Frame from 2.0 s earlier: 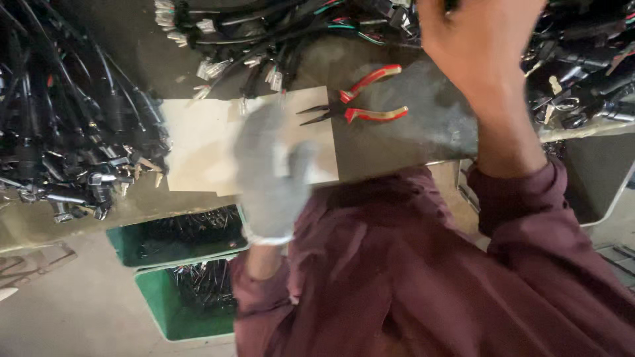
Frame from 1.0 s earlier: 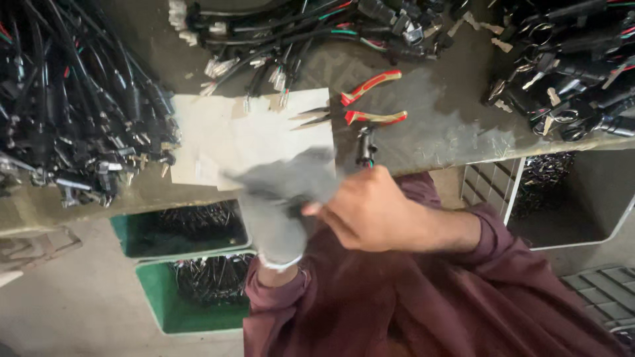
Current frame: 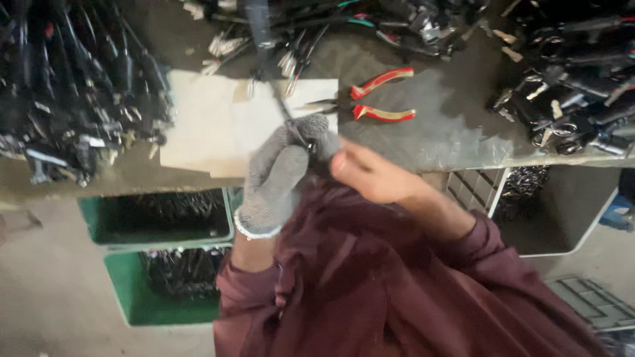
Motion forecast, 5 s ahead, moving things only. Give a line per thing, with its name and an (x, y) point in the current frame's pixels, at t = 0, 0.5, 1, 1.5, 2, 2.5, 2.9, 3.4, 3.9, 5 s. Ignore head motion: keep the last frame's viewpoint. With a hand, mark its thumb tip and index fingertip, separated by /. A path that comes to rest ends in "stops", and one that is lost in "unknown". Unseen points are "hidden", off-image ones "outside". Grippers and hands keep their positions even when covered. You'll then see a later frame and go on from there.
red and yellow needle-nose pliers: (357, 103) (357, 103) (357, 103) (357, 103) (357, 103) (357, 103) (357, 103) (360, 158) (348, 158) (346, 169)
black ignition switch with cable: (303, 141) (314, 171) (316, 169) (319, 170) (316, 160) (306, 184) (273, 137) (324, 177) (315, 177) (322, 170)
left hand: (296, 158)/(310, 133) (320, 182)/(310, 167) (337, 172)/(312, 151) (334, 177)/(318, 156) (347, 187)/(345, 151) (333, 194)/(336, 195) (277, 151)/(285, 128) (308, 186)/(329, 161) (333, 198)/(298, 144) (333, 192)/(296, 144)
right hand: (327, 155)/(305, 122) (340, 178)/(330, 142) (341, 174)/(333, 145) (338, 179)/(337, 147) (340, 171)/(333, 171) (337, 202)/(318, 188) (333, 146)/(367, 81) (351, 165)/(345, 139) (345, 171)/(347, 142) (342, 176)/(350, 154)

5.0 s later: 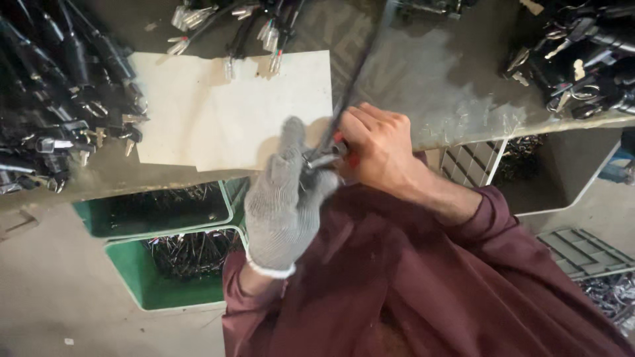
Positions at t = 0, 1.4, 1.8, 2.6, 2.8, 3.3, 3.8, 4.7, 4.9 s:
red and yellow needle-nose pliers: (343, 150) (348, 92) stops
black ignition switch with cable: hidden (428, 46) (393, 75) (305, 145) (374, 188) (335, 151) (311, 136) (313, 155) (317, 122)
left hand: (330, 177)/(286, 127) (341, 130)/(303, 81) (361, 148)/(361, 138) (307, 160)/(316, 143) (370, 161)/(378, 141) (351, 157)/(335, 140) (313, 143)/(304, 120) (327, 158)/(316, 140) (323, 162)/(318, 143)
right hand: (339, 155)/(346, 132) outside (434, 39)/(396, 77) (328, 159)/(337, 132) (448, 192)/(387, 166) outside (343, 142)/(328, 119) (338, 157)/(330, 127) (340, 139)/(325, 123)

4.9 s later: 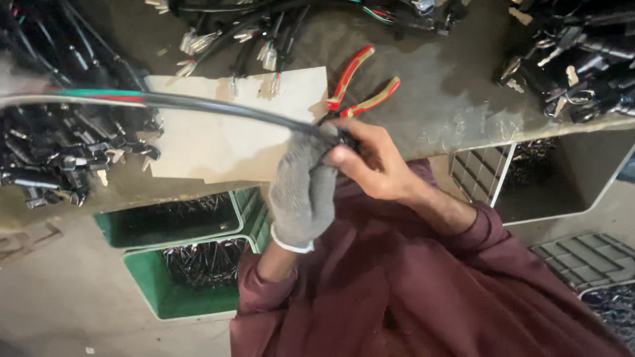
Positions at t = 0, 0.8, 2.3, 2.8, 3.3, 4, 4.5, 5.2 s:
red and yellow needle-nose pliers: (344, 105) (344, 105) (347, 160) (345, 162) (350, 161) (359, 166) (342, 103) (343, 101)
black ignition switch with cable: (317, 133) (306, 189) (321, 180) (318, 180) (318, 161) (332, 190) (101, 149) hidden
left hand: (324, 171)/(318, 153) (330, 199)/(331, 183) (316, 209)/(303, 149) (340, 187)/(290, 153) (315, 169)/(284, 147) (346, 223)/(331, 159) (142, 149)/(67, 128) (351, 158)/(331, 119)
right hand: (340, 149)/(326, 134) (335, 197)/(341, 204) (338, 157)/(342, 139) (344, 172)/(342, 138) (349, 165)/(352, 149) (339, 174)/(332, 146) (338, 94)/(348, 46) (351, 122)/(343, 96)

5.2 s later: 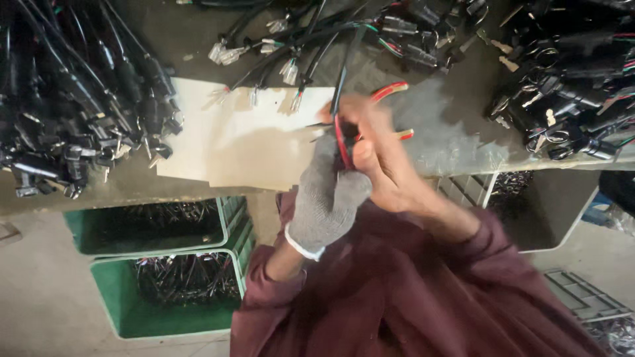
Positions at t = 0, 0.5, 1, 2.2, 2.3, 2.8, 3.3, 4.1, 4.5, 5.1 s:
black ignition switch with cable: (342, 139) (312, 266) (313, 197) (327, 159) (324, 163) (320, 163) (316, 172) (314, 168) (362, 141) (307, 142)
left hand: (358, 173)/(342, 137) (319, 171)/(329, 159) (299, 199)/(308, 193) (333, 169)/(324, 149) (330, 174)/(318, 158) (339, 172)/(318, 142) (325, 177)/(325, 156) (242, 119)/(262, 101) (341, 142)/(353, 142) (310, 156)/(327, 154)
right hand: (366, 139)/(358, 116) (339, 268)/(320, 259) (327, 214)/(340, 179) (340, 164)/(340, 128) (345, 170)/(338, 135) (344, 178)/(344, 138) (346, 191)/(348, 184) (340, 193)/(340, 164) (382, 118)/(357, 111) unknown

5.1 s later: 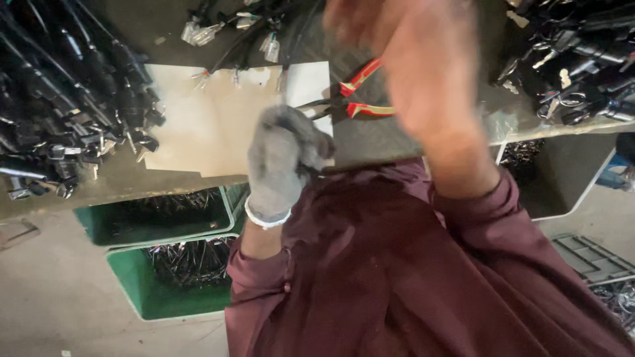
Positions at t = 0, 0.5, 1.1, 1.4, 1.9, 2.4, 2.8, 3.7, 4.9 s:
red and yellow needle-nose pliers: (352, 100) (352, 100) (352, 100) (352, 100) (352, 100) (352, 100) (352, 100) (361, 161) (365, 161)
black ignition switch with cable: (293, 124) (309, 150) (317, 150) (314, 151) (319, 149) (327, 194) (330, 126) (306, 143) (308, 138)
left hand: (296, 139)/(316, 135) (321, 157)/(298, 148) (337, 152)/(321, 144) (332, 150)/(316, 137) (324, 156)/(313, 133) (345, 204)/(348, 189) (327, 150)/(330, 118) (307, 164)/(323, 111) (317, 150)/(315, 133)

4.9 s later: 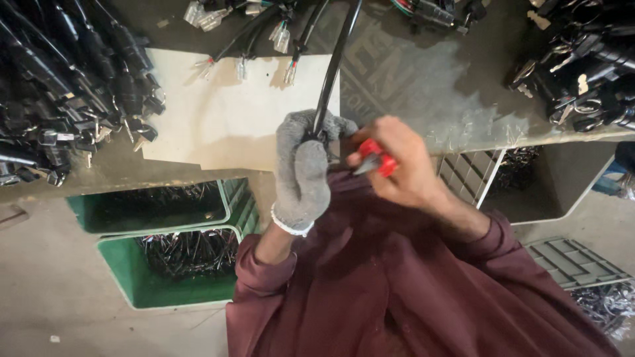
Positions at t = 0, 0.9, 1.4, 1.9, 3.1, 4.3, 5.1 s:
red and yellow needle-nose pliers: (374, 160) (356, 153) (372, 156) (360, 160) (354, 88) stops
black ignition switch with cable: (316, 134) (327, 166) (339, 166) (337, 158) hidden hidden hidden
black ignition switch with cable: hidden hidden hidden hidden hidden (291, 143) (426, 211)
left hand: (325, 147)/(324, 129) (347, 186)/(308, 136) (347, 177)/(320, 150) (336, 172)/(314, 132) (265, 122)/(207, 82) (293, 152)/(295, 119) (437, 246)/(420, 188)
right hand: (367, 156)/(356, 136) (360, 159)/(355, 127) (378, 162)/(382, 137) (354, 162)/(363, 140) unknown

